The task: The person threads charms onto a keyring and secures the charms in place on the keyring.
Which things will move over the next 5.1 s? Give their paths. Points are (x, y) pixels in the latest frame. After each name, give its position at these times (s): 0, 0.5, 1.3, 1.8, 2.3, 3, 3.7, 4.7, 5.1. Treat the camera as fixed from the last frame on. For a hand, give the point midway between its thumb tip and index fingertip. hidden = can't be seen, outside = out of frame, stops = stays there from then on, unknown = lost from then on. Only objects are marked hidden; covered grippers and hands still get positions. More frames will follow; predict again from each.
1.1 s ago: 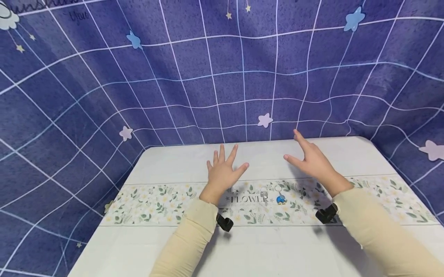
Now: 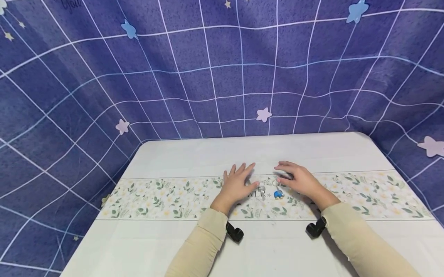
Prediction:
silver key with small ring: (262, 190) (262, 190) (263, 189) (261, 179) (259, 168) (258, 162) (258, 160) (253, 160) (252, 160)
keyring with blue charm: (278, 192) (278, 192) (275, 187) (275, 174) (273, 166) (275, 153) (269, 152) (262, 157) (262, 157)
left hand: (252, 172) (255, 183) (256, 182) (256, 177) (254, 167) (254, 156) (253, 152) stops
right hand: (272, 173) (271, 181) (271, 176) (270, 170) (268, 160) (272, 146) (267, 145) (257, 151) (256, 152)

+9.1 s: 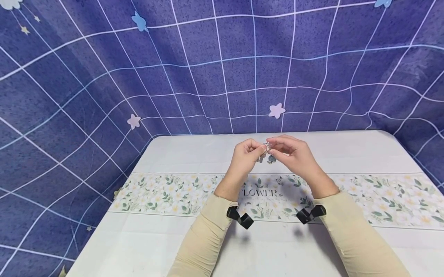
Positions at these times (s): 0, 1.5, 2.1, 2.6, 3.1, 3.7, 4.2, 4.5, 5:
keyring with blue charm: (271, 155) (272, 154) (274, 154) (274, 155) (276, 152) (278, 151) stops
right hand: (264, 147) (269, 145) (269, 146) (269, 148) (270, 144) stops

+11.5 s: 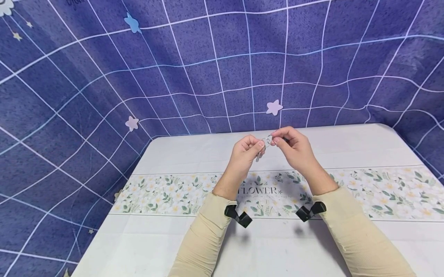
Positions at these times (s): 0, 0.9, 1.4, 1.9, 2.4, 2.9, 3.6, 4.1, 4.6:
left hand: (257, 144) (258, 146) (258, 146) (259, 147) (259, 148) (260, 149) (259, 150) (259, 151) (261, 153)
right hand: (270, 137) (268, 139) (268, 140) (268, 142) (267, 143) (266, 144) stops

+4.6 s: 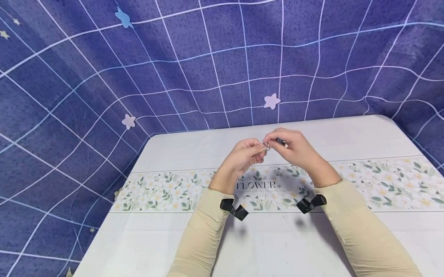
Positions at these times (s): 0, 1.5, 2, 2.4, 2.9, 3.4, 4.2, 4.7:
silver key with small ring: (262, 149) (262, 146) (260, 148) (256, 153) (254, 146) (253, 147) (255, 165) (255, 169)
keyring with blue charm: (280, 142) (283, 137) (286, 135) (288, 133) (287, 133) (285, 142) (283, 163) (286, 167)
left hand: (258, 148) (257, 147) (255, 147) (256, 148) (251, 144) (249, 145) (251, 161) (253, 166)
right hand: (262, 141) (268, 136) (272, 135) (277, 135) (281, 135) (279, 144) (276, 166) (276, 171)

